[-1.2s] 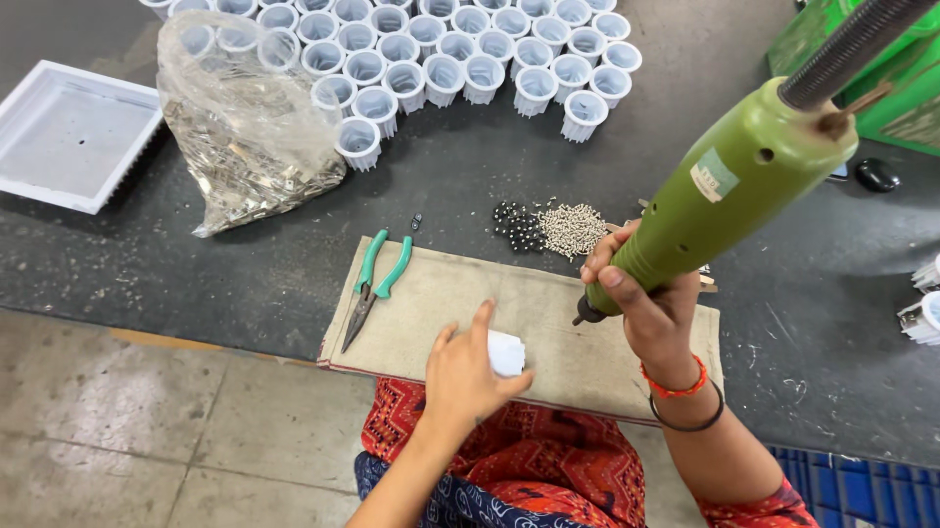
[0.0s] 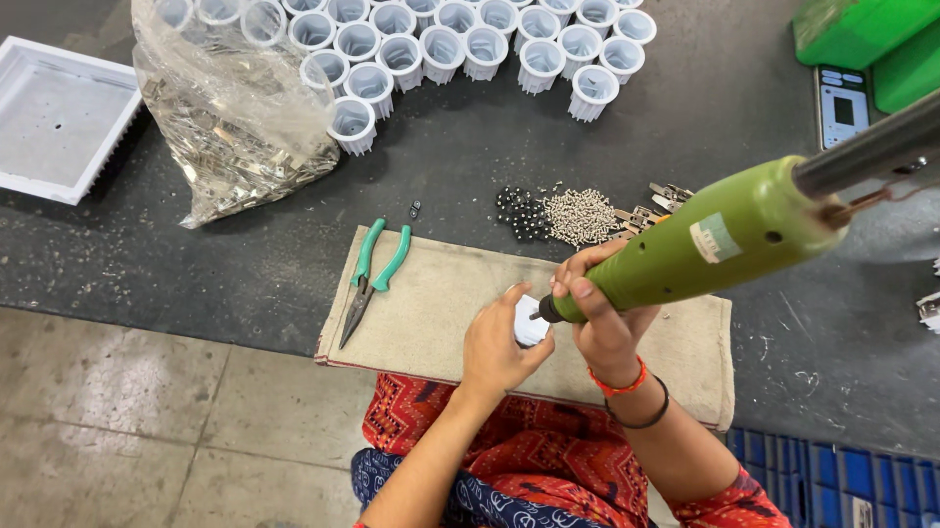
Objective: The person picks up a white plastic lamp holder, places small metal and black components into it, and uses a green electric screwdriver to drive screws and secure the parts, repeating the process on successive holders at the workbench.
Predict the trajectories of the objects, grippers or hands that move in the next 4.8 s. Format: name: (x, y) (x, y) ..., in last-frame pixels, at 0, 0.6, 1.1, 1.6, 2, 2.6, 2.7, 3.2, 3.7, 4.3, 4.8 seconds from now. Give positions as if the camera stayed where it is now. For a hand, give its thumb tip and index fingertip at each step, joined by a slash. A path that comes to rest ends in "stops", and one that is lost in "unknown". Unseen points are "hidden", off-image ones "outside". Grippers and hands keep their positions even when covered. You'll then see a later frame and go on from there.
green electric screwdriver: (693, 245) (644, 247) (654, 178) (629, 85) stops
white plastic lamp holder: (529, 323) (525, 326) (514, 326) (509, 324) (510, 321) (516, 320) (514, 322) (515, 320) (512, 319) (510, 321) (520, 321)
flat metal contact clip: hidden hidden hidden hidden hidden (577, 314) (577, 316) (568, 315) (523, 315) (517, 315) (526, 322)
left hand: (550, 332)/(526, 284) (545, 335)/(521, 287) (538, 334)/(508, 285) (531, 336)/(499, 284) (532, 335)/(499, 284) (535, 333)/(506, 283) (534, 334)/(505, 285) (533, 334)/(506, 281) (530, 336)/(509, 280) (526, 333)/(519, 287) (533, 332)/(526, 291)
right hand: (581, 283)/(591, 264) (544, 292)/(557, 270) (544, 299)/(551, 278) (611, 294)/(610, 288) (640, 253)/(631, 240) (576, 329)/(583, 308) (584, 333)/(587, 312) (564, 328)/(572, 307) (525, 334)/(528, 312) (518, 326)/(526, 320) (564, 244)/(567, 237)

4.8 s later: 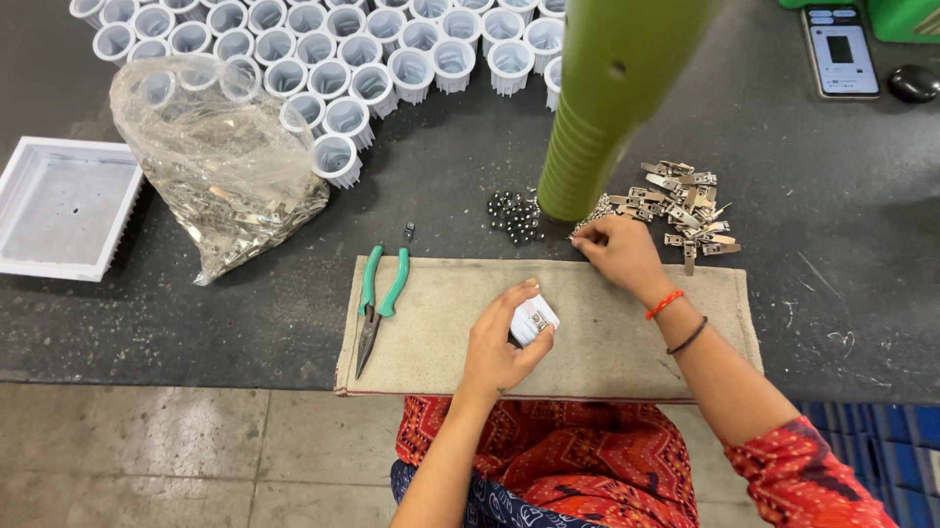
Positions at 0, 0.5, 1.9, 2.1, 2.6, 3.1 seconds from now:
right hand: (567, 236)/(570, 228) (574, 249)/(564, 216) (556, 329)/(551, 320) (558, 328)/(549, 319) (554, 321)/(551, 314) (549, 310)/(549, 300)

